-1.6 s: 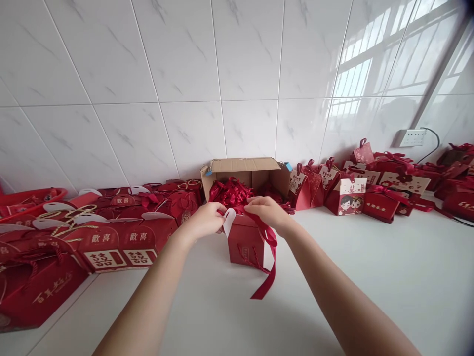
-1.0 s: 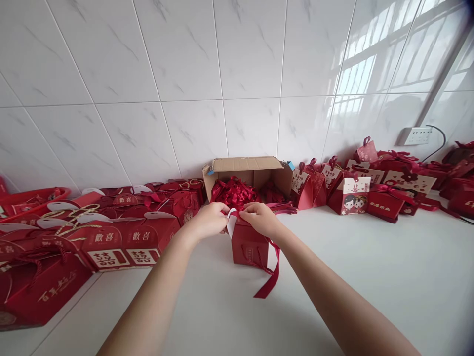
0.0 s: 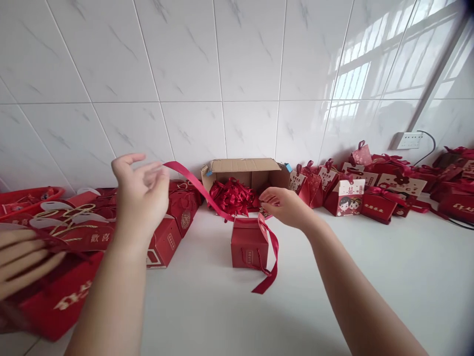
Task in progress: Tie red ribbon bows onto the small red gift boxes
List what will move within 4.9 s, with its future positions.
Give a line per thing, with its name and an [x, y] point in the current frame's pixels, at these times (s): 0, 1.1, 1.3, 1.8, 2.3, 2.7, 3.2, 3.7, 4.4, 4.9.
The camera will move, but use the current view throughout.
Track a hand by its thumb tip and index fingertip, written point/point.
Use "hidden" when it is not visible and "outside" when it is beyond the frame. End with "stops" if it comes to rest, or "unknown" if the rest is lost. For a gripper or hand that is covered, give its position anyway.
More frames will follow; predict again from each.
small red gift box with cord handle: [250, 245] [250, 245] [250, 245] [250, 245] [244, 255] [256, 280] [248, 275] [249, 273] [246, 282] [246, 282]
red satin ribbon: [222, 213] [247, 217] [248, 216] [233, 211] [218, 211] [221, 215] [221, 212] [221, 216] [220, 218] [221, 226]
left hand: [165, 167]/[146, 153] [221, 265]/[225, 264] [224, 250]/[228, 234] [218, 188]/[223, 192] [207, 176]/[208, 171] [212, 179]/[216, 175] [209, 176]/[211, 172] [214, 178]/[213, 176] [212, 177]/[213, 175] [224, 183]/[229, 190]
right hand: [264, 206]/[259, 203] [268, 236]/[274, 239] [270, 240]/[262, 221] [268, 182]/[264, 185] [274, 174]/[271, 180] [273, 175]/[272, 180] [291, 166]/[289, 171] [286, 167]/[282, 175] [289, 166]/[283, 172] [274, 175]/[269, 177]

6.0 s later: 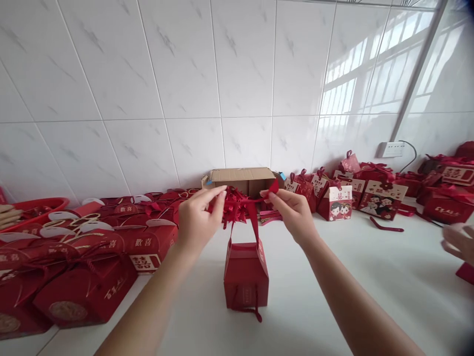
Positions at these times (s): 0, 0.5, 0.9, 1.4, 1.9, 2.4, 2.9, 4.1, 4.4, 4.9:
small red gift box with cord handle: [247, 278] [247, 278] [248, 283] [248, 279] [246, 284] [251, 293] [250, 291] [252, 297] stops
red satin ribbon: [250, 209] [247, 255] [246, 258] [248, 258] [258, 265] [257, 249] [248, 255] [253, 253] [251, 253] [248, 262]
left hand: [224, 195]/[226, 186] [189, 263]/[197, 257] [237, 258]/[234, 251] [242, 260]/[233, 272] [231, 263]/[211, 276] [253, 255]/[242, 243] [237, 252]/[234, 236] [251, 254]/[247, 257] [242, 255]/[243, 261] [242, 262]/[241, 264]
right hand: [271, 195]/[263, 204] [307, 248]/[306, 244] [253, 268]/[248, 253] [259, 253]/[266, 266] [270, 253]/[275, 274] [274, 243]/[271, 253] [247, 260]/[247, 265] [248, 255]/[259, 274] [249, 254]/[256, 249] [253, 265]/[245, 266]

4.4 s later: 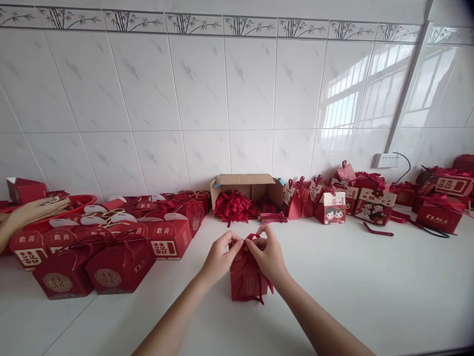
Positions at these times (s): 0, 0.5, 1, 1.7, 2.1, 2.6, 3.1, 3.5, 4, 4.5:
small red gift box with cord handle: [248, 276] [248, 277] [245, 279] [244, 285] [247, 285] stops
red satin ribbon: [250, 239] [247, 246] [245, 245] [244, 265] [248, 258] [239, 259] [242, 262] [242, 260] [241, 258] [246, 257]
left hand: [243, 239]/[243, 245] [242, 247]/[241, 248] [242, 245]/[239, 241] [240, 256]/[244, 257] [241, 255]/[247, 258] [241, 252]/[246, 255] [241, 251]/[242, 256] [245, 248]/[239, 254] [254, 247]/[238, 251] unknown
right hand: [248, 240]/[254, 237] [251, 249]/[245, 250] [245, 248]/[243, 260] [271, 266]/[268, 273] [244, 242]/[244, 243] [259, 254]/[236, 261] [257, 258]/[239, 268] [257, 259]/[240, 269] [257, 256]/[242, 270] [261, 244]/[262, 246]

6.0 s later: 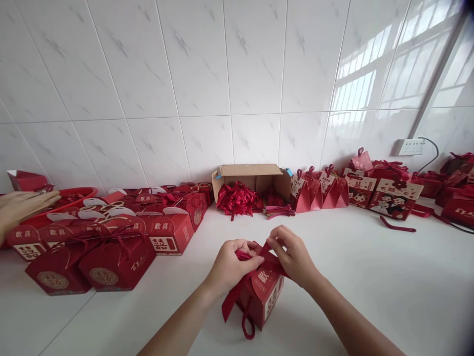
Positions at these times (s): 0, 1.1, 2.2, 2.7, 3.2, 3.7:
left hand: [264, 258]/[248, 263] [251, 253]/[243, 263] [257, 263]/[253, 253] [259, 258]/[254, 260] [260, 261]/[251, 264] [246, 241]/[243, 231]
right hand: [270, 238]/[272, 246] [273, 242]/[275, 251] [274, 243]/[275, 253] [273, 245]/[273, 254] [273, 243]/[275, 254] [280, 292]/[267, 229]

